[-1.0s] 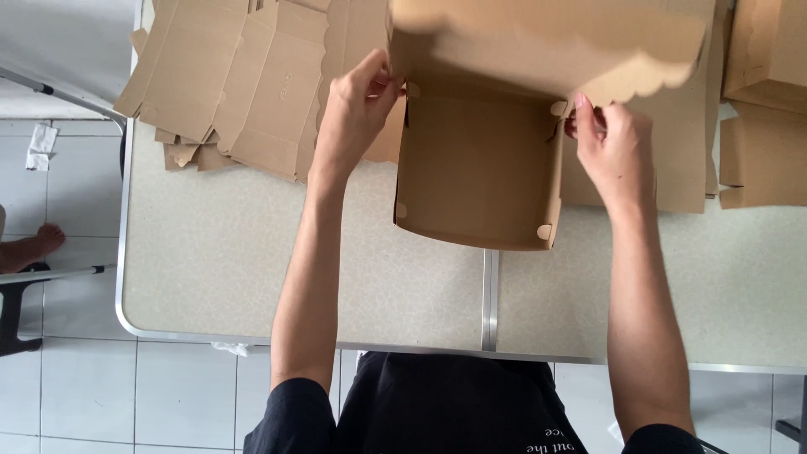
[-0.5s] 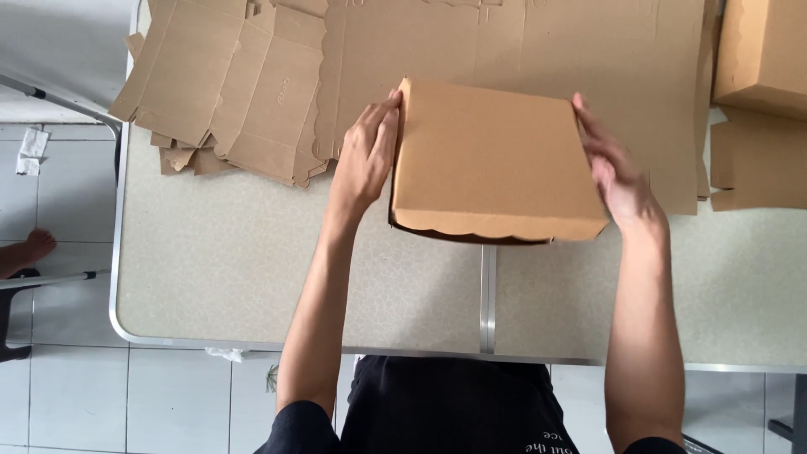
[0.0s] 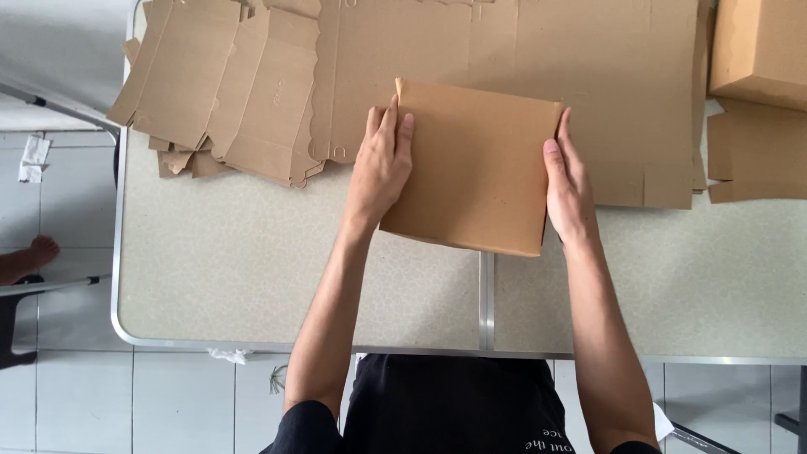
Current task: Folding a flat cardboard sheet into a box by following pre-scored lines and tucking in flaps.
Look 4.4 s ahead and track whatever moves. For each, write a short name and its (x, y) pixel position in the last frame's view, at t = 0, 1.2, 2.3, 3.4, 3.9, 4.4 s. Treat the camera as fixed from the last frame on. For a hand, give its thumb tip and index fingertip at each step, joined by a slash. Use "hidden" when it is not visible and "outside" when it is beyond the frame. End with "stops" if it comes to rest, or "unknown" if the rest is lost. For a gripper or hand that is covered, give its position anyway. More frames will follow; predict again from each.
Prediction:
brown cardboard box with lid: (472, 166) (466, 164) (471, 165) (455, 190) (477, 265) (480, 303)
left hand: (411, 117)/(399, 100) (402, 75)/(400, 80) (406, 99)/(395, 97) (436, 135)/(427, 91) (437, 221)/(433, 184) (421, 246)/(426, 226)
right hand: (544, 140)/(563, 108) (529, 153)/(538, 110) (534, 122)/(558, 102) (511, 260)/(554, 201) (528, 225)/(545, 165) (518, 231)/(520, 212)

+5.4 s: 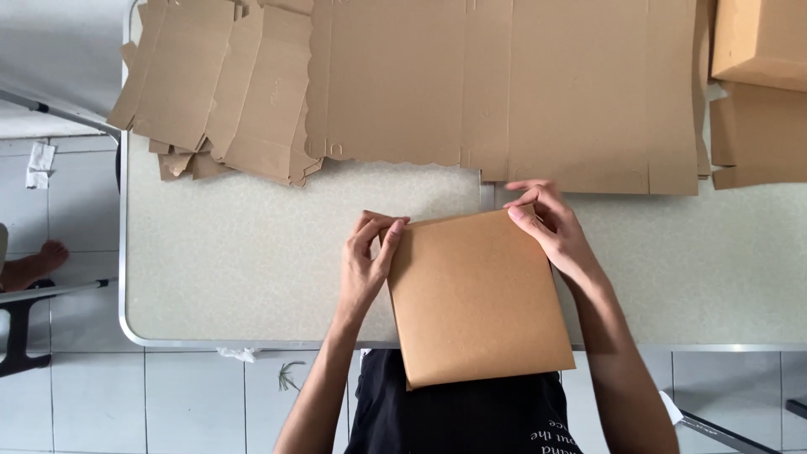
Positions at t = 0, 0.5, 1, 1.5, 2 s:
left hand: (400, 221)/(406, 219) (412, 234)/(411, 224) (413, 230)/(414, 224) (394, 229)/(395, 218) (401, 234)/(396, 223)
right hand: (512, 209)/(508, 205) (516, 222)/(516, 197) (529, 219)/(521, 198) (542, 223)/(529, 196) (554, 225)/(538, 209)

